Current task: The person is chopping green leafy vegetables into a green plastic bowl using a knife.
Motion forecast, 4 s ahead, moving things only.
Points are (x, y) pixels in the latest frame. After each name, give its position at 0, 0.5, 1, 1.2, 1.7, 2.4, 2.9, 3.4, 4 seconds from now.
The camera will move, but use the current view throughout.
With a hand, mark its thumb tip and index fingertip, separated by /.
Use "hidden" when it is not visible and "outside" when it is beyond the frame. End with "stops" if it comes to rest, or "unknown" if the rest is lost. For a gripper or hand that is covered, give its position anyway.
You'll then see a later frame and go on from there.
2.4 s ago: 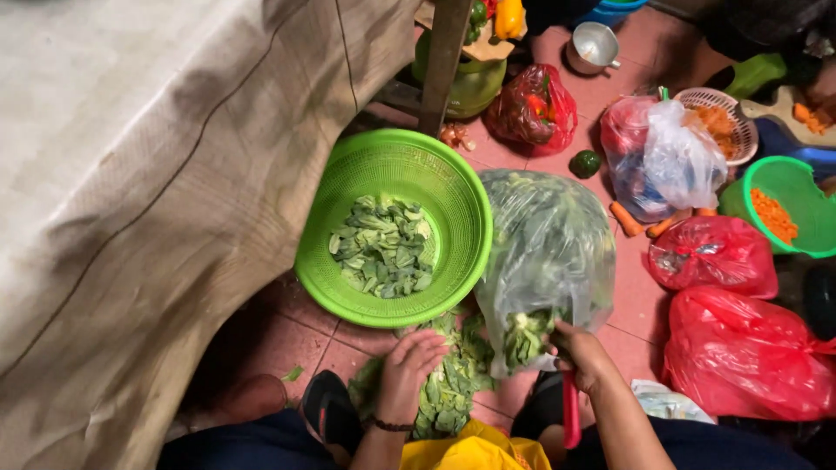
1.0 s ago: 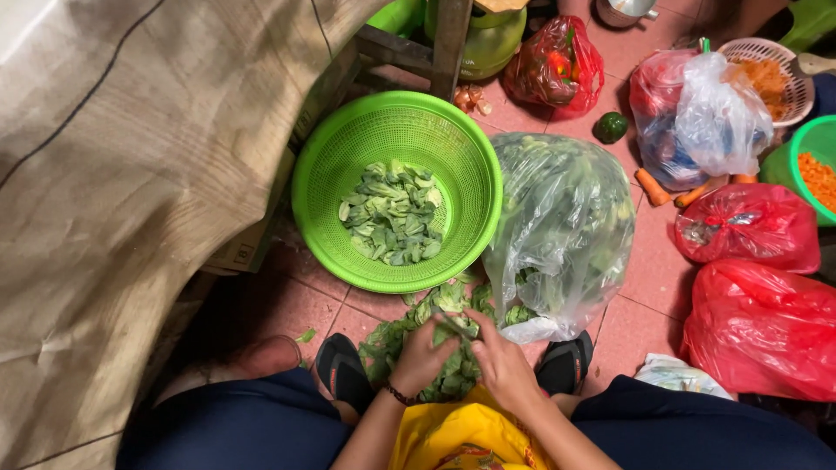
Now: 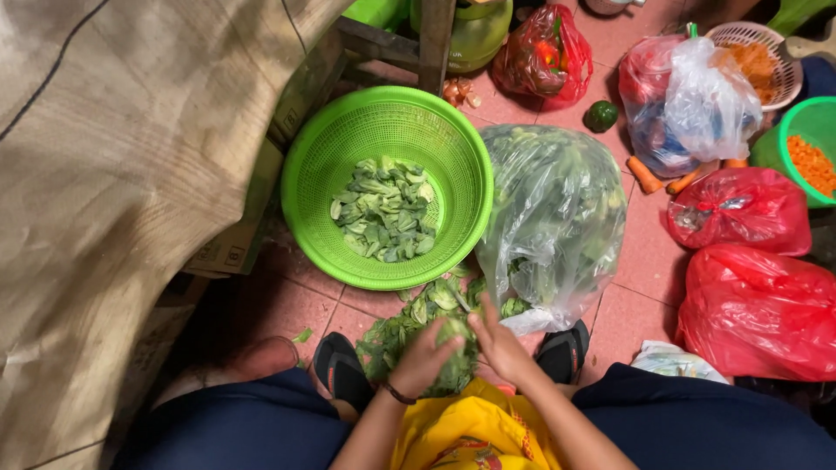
red-handled knife: (475, 326) (496, 339) (498, 357) (498, 359) (496, 330) (501, 334) (499, 331) (506, 327) hidden
bok choy head: (452, 339) (452, 331) (457, 333) (454, 333) (440, 330) (453, 335) (461, 326) (460, 320) (397, 282)
left hand: (459, 339)/(453, 323) (438, 320)/(457, 304) (436, 317)/(455, 301) (431, 316)/(453, 303) (424, 330)/(429, 308) (436, 316)/(456, 318) (456, 328)/(454, 314) (449, 323)/(449, 311) (411, 309)/(393, 291)
right hand: (472, 318)/(483, 305) (460, 332)/(465, 314) (459, 336)/(471, 302) (461, 337)/(466, 304) (466, 335)/(473, 319) (473, 319)/(469, 317) (486, 306)/(469, 320) (489, 307)/(478, 312) (507, 297)/(506, 299)

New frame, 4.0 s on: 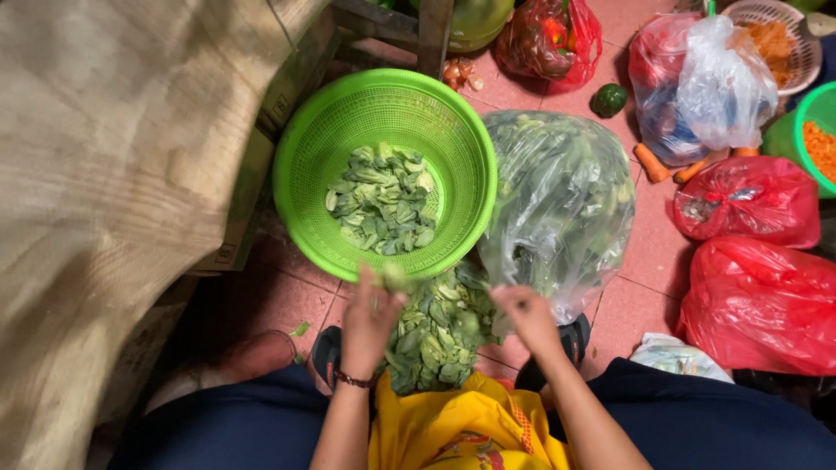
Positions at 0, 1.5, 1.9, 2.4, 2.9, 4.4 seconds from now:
red-handled knife: hidden (538, 328) (522, 339) hidden hidden (494, 341)
bok choy head: hidden (534, 266) (503, 292) (445, 325) (446, 332) (429, 329)
left hand: (404, 305)/(386, 287) (352, 288)/(350, 285) (417, 307)/(425, 292) (448, 342)/(432, 330) (449, 349)/(444, 350) (412, 314)/(434, 307)
right hand: (503, 293)/(503, 294) (538, 267)/(539, 277) (507, 300)/(507, 309) (472, 331)/(457, 321) (453, 336)/(456, 333) (465, 328)/(461, 318)

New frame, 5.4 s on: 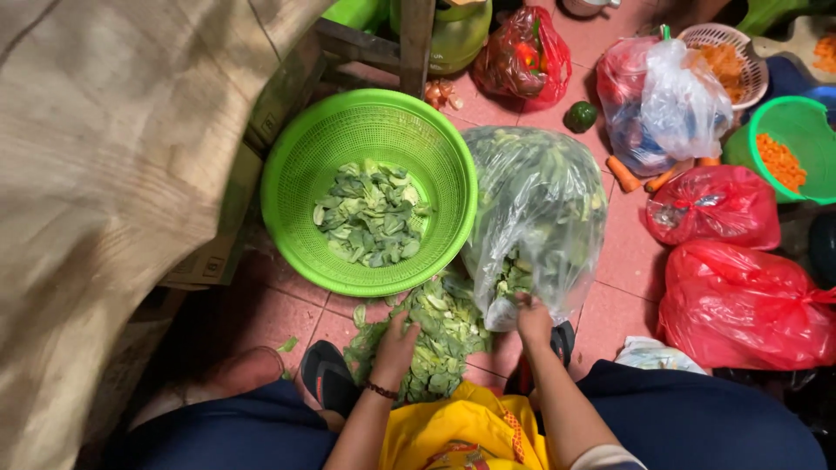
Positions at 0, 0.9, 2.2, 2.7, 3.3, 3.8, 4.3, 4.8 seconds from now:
red-handled knife: (525, 342) (481, 357) hidden (479, 329) (489, 335) (491, 334) (525, 325) (552, 317)
bok choy head: (517, 281) (446, 330) (453, 347) (446, 342) (448, 335) (450, 333) hidden hidden
left hand: (418, 322)/(408, 309) (449, 323)/(436, 301) (455, 357)/(455, 360) (430, 321)/(426, 313) (430, 330)/(444, 319) (430, 327)/(441, 316) (409, 319)/(400, 298) (391, 313)/(395, 301)
right hand: (521, 297)/(522, 295) (470, 354)/(455, 347) (455, 340)/(464, 343) (456, 332)/(472, 321) (466, 329)/(466, 323) (469, 329)/(471, 335) (517, 297)/(518, 284) (531, 296)/(532, 291)

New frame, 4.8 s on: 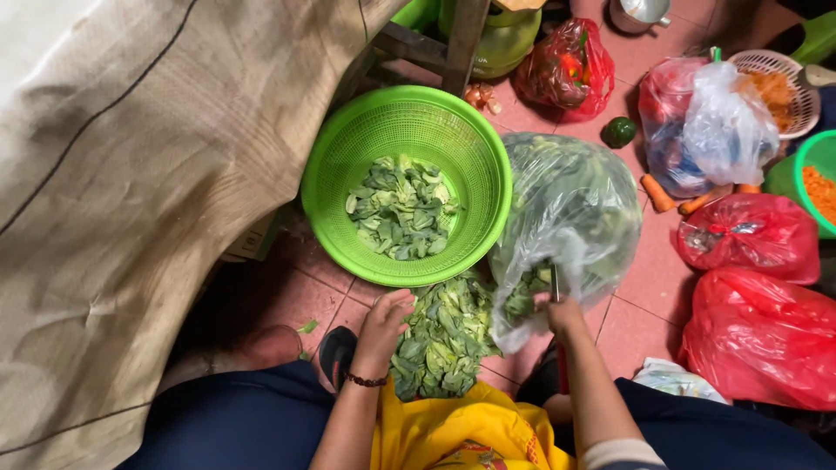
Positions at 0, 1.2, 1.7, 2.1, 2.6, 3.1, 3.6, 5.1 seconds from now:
red-handled knife: (558, 326) (507, 378) (486, 339) (471, 341) (487, 327) (502, 335) (510, 327) (529, 345)
bok choy head: (526, 298) (461, 339) (461, 333) (465, 336) (445, 324) (459, 336) (476, 323) hidden
left hand: (404, 306)/(408, 295) (454, 323)/(461, 310) (468, 342)/(459, 327) (464, 347)/(463, 341) (457, 325)/(459, 328) (444, 308)/(470, 300) (477, 333)/(474, 292) (397, 298)/(404, 286)
right hand: (538, 303)/(539, 299) (505, 387)/(481, 366) (486, 331)/(473, 308) (473, 339)/(469, 322) (489, 321)/(482, 337) (471, 342)/(469, 318) (495, 307)/(489, 318) (514, 337)/(511, 333)

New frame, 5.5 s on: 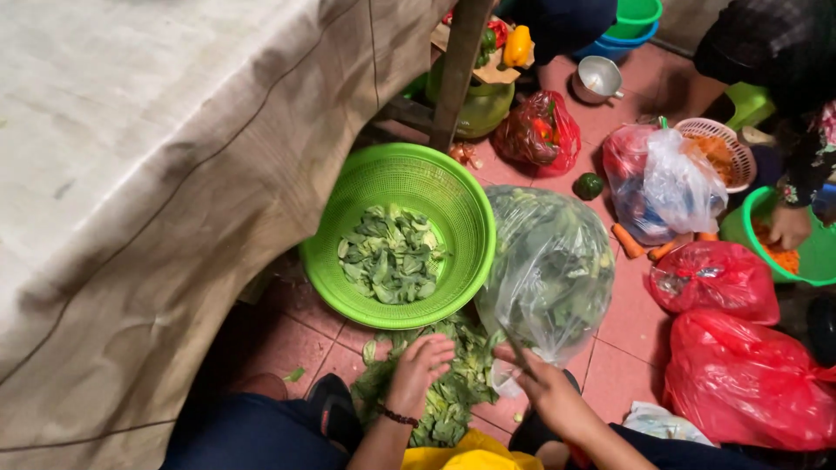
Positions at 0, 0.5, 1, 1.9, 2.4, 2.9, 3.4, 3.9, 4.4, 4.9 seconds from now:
red-handled knife: (525, 368) (517, 374) (472, 372) (519, 392) (533, 352) (545, 366) (520, 383) (515, 365) (530, 369) (506, 401)
small bok choy sprig: hidden (447, 359) (462, 368) hidden hidden hidden hidden hidden hidden hidden
small bok choy sprig: hidden hidden hidden hidden hidden (512, 330) (461, 365) hidden hidden hidden
bok choy head: hidden hidden hidden hidden hidden hidden hidden hidden (504, 342) (457, 364)
left hand: (431, 343)/(440, 336) (455, 371)/(446, 348) (466, 379)/(458, 359) (397, 308)/(356, 278) unknown
right hand: (512, 372)/(498, 353) (503, 360)/(492, 343) (480, 372)/(470, 354) (519, 350)/(511, 353) (522, 330)/(525, 333) (535, 331)/(520, 328) (488, 382)/(474, 373) (504, 343)/(497, 336) (518, 345)/(508, 340) (484, 402)/(467, 388)

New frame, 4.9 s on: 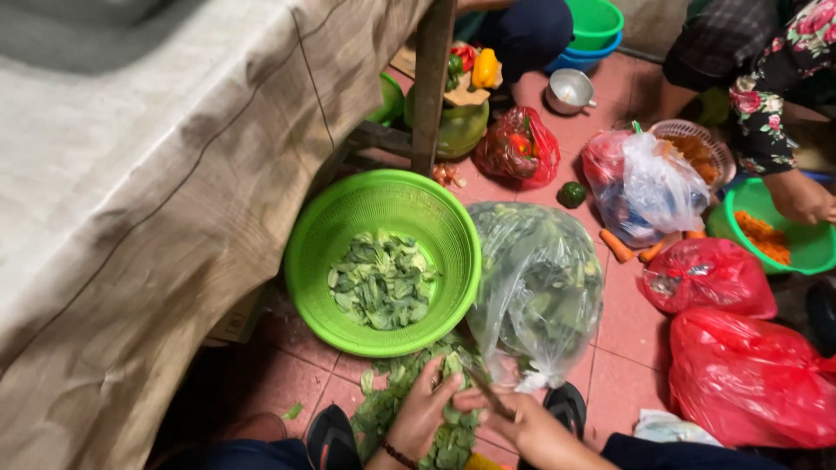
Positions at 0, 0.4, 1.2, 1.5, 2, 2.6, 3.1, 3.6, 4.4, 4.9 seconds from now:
red-handled knife: (503, 407) (518, 374) (474, 389) (487, 379) (509, 364) (503, 365) (504, 376) (505, 361) (507, 358) (560, 367)
bok choy head: (453, 373) (437, 371) (462, 379) (466, 396) (441, 382) (451, 378) (471, 365) (463, 368) hidden hidden
left hand: (453, 371)/(449, 354) (446, 373)/(458, 365) (459, 393)/(454, 380) (470, 405)/(465, 399) (422, 352)/(458, 362) (428, 349)/(464, 337) (463, 370)/(459, 337) (449, 355)/(451, 335) (320, 327)/(322, 310) (453, 351)/(475, 353)
right hand: (481, 410)/(464, 398) (511, 353)/(492, 350) (469, 385)/(461, 365) (465, 375)/(467, 379) (486, 354)/(486, 357) (475, 366)/(482, 366) (483, 356)/(479, 364) (479, 358)/(481, 358) (519, 303)/(517, 302) (532, 354)/(536, 350)

